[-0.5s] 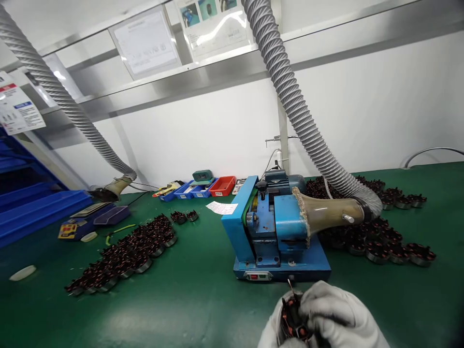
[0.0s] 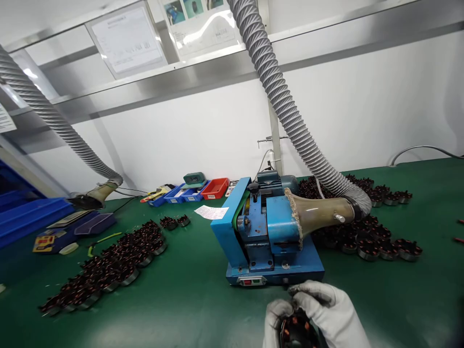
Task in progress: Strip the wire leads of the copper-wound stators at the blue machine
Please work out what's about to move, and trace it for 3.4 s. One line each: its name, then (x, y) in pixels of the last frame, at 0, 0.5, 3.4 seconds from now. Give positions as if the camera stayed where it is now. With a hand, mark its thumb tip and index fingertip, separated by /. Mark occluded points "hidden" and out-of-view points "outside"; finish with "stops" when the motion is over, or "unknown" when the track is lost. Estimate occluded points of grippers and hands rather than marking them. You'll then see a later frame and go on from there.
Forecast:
copper-wound black stator: (299, 332) (286, 288) (287, 286)
right hand: (292, 295)/(291, 296) (286, 261)/(282, 266) (286, 278)/(285, 266)

